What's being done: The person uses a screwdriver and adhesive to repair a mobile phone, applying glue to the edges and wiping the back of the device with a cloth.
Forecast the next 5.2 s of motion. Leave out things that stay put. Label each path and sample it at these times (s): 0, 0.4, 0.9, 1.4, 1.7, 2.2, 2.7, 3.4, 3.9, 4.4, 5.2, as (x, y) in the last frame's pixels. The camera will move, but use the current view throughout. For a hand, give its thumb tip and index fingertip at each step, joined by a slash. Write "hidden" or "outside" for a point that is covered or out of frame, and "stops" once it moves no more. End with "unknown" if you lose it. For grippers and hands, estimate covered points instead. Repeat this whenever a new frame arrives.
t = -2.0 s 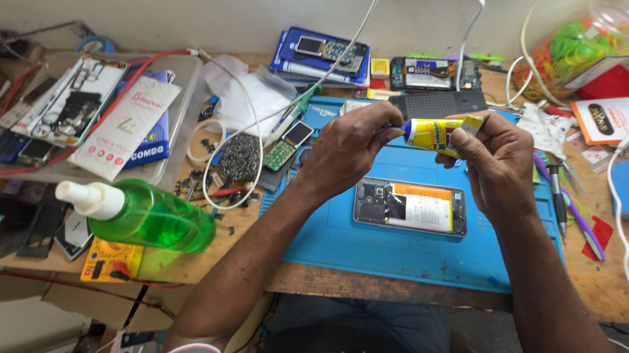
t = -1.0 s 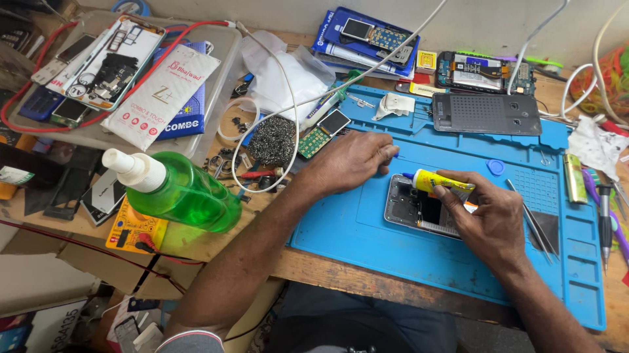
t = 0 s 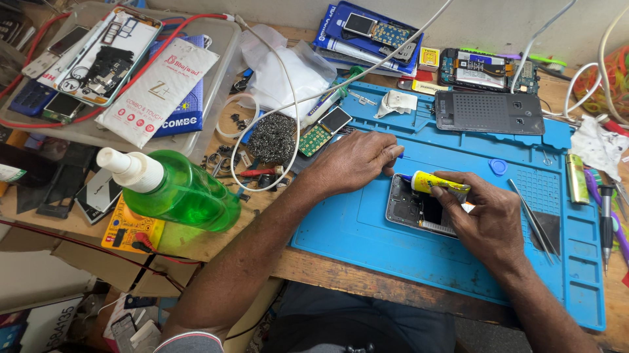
yellow glue tube: (432, 183) (439, 185) (445, 189) (455, 191) (462, 192) (473, 197) (484, 200) (498, 202) (511, 207) (525, 209) (549, 219)
left hand: (402, 149)/(388, 165) (401, 152)/(387, 163) (394, 151)/(393, 145) (398, 164)/(393, 158) (400, 167)/(395, 161) stops
right hand: (437, 193)/(439, 177) (443, 193)/(444, 178) (449, 197)/(452, 182) (460, 197)/(462, 183) (468, 198)/(471, 183) (479, 202)/(479, 189) (489, 204)/(490, 191) (504, 208)/(507, 194) (516, 212)/(521, 198) (530, 214)/(537, 201) (554, 224)/(563, 211)

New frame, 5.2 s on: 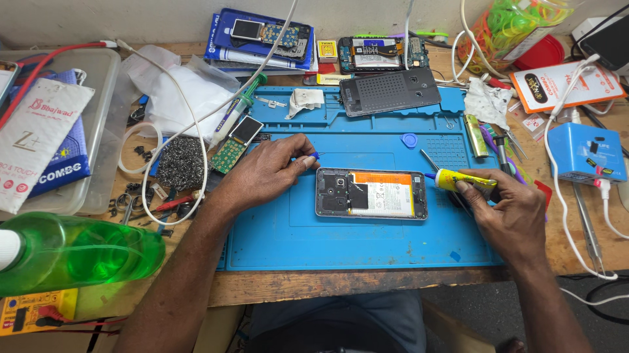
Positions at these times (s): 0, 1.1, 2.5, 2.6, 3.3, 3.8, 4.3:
yellow glue tube: (457, 180) (454, 205) (416, 209) (382, 191) (340, 180) (341, 189) (339, 200)
right hand: (461, 184)/(466, 170) (457, 215)/(462, 196) (416, 214)/(422, 195) (387, 199)/(390, 179) (344, 188)/(344, 171) (345, 197)/(346, 179) (344, 208)/(344, 189)

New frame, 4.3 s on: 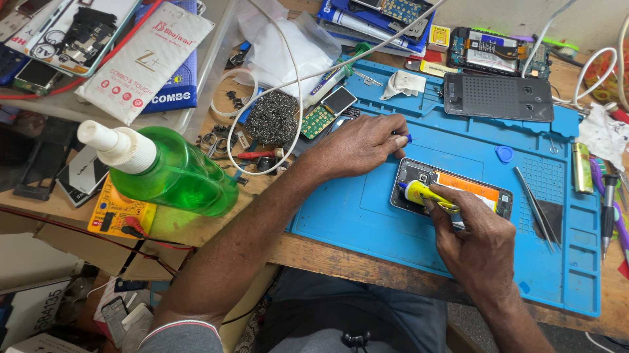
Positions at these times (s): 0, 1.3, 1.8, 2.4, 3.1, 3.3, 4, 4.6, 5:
yellow glue tube: (425, 195) (427, 218) (434, 222) (452, 227) (471, 234) (473, 236) (487, 238) (502, 243) (509, 244)
right hand: (428, 205)/(434, 185) (431, 231)/(437, 210) (438, 233)/(444, 211) (453, 236)/(461, 215) (474, 242)/(483, 223) (477, 245)/(485, 225) (490, 246)/(499, 228) (506, 250)/(515, 233) (513, 253)/(523, 235)

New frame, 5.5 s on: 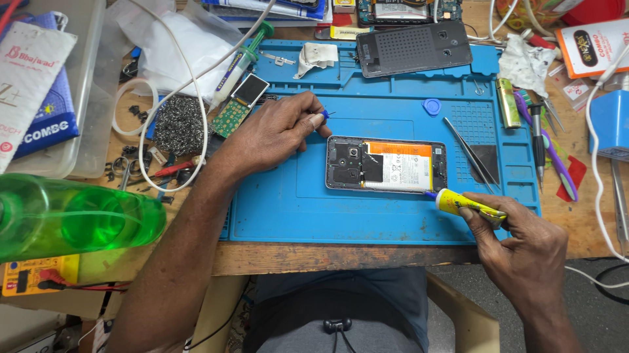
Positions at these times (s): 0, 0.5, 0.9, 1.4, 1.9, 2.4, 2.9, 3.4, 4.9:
yellow glue tube: (460, 204) (474, 207) (480, 205) (479, 207) (444, 206) (406, 201) (400, 200) (431, 199) (549, 45)
small blue glue cap: (324, 115) (326, 116) (324, 115) (323, 116) (326, 116) (329, 117) (329, 117) (328, 118) (388, 74)
left hand: (322, 116)/(319, 125) (323, 116)/(319, 125) (319, 117)/(315, 125) (318, 116)/(314, 125) (323, 117)/(321, 123) (326, 119)/(323, 123) (327, 120)/(324, 123) (327, 122)/(325, 120) (383, 82)/(388, 73)
right hand: (464, 212)/(473, 194) (479, 215)/(487, 197) (483, 212)/(491, 193) (483, 214)/(493, 196) (448, 210)/(456, 193) (410, 208)/(416, 188) (405, 208)/(410, 188) (440, 207)/(447, 186) (551, 52)/(543, 44)

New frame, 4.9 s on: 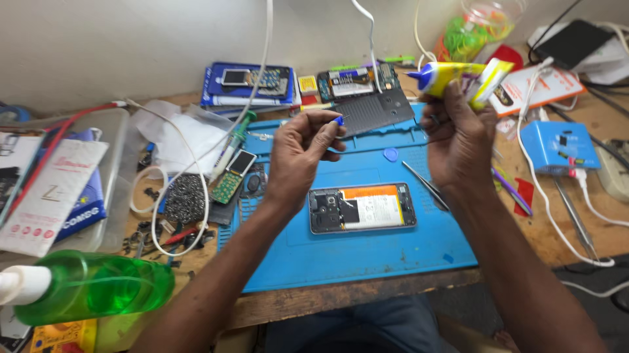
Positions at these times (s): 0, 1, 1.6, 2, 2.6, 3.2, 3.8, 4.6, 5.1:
yellow glue tube: (458, 80) (384, 112) (384, 112) (386, 111) (386, 112) (386, 111) (389, 113) (384, 118) (367, 110)
left hand: (335, 128)/(339, 120) (327, 130)/(334, 129) (328, 129)/(335, 128) (328, 130)/(336, 129) (328, 130)/(336, 128) (329, 130)/(335, 129) (328, 132)/(333, 133) (332, 134)/(337, 129) (322, 122)/(327, 115)
right hand: (460, 85)/(454, 80) (381, 119)/(371, 114) (383, 118)/(373, 113) (383, 120)/(375, 114) (383, 120)/(375, 112) (384, 120)/(379, 109) (381, 121)/(383, 107) (368, 129)/(377, 111) (368, 159)/(366, 146)

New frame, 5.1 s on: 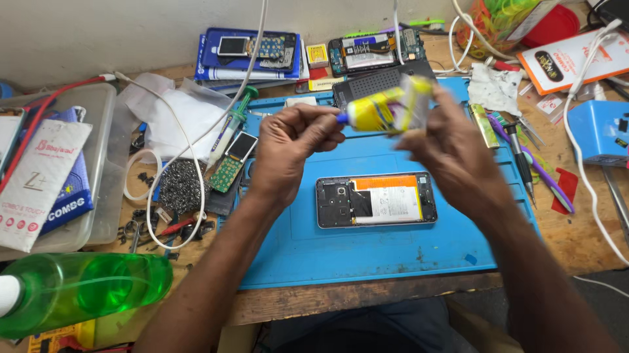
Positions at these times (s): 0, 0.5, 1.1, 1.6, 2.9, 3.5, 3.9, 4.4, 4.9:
yellow glue tube: (385, 110) (399, 167) (452, 114) (482, 78) stops
small blue glue cap: (340, 119) (357, 163) (409, 104) hidden (457, 70) stops
phone back cover, lavender outside and black inside: (381, 84) (381, 84) (381, 84) (379, 96) (369, 198) (353, 200) (350, 201) (348, 204) (349, 170)
smartphone body with orange and white battery: (376, 200) (376, 200) (376, 200) (376, 200) (376, 200) (376, 200) (376, 200) (369, 198) (363, 164)
left hand: (334, 120)/(339, 112) (350, 168)/(354, 161) (338, 169)/(334, 128) (323, 157)/(312, 119) (280, 196)/(279, 167) (298, 220)/(305, 193) (296, 223)/(315, 197) (297, 226)/(311, 194) (312, 175)/(312, 154)
right hand: (384, 162)/(381, 148) (417, 184)/(419, 150) (471, 120)/(461, 114) (418, 95)/(438, 62) (397, 229)/(379, 195) (384, 231)/(366, 202) (384, 231)/(366, 204) (383, 231)/(361, 188) (361, 203)/(373, 144)

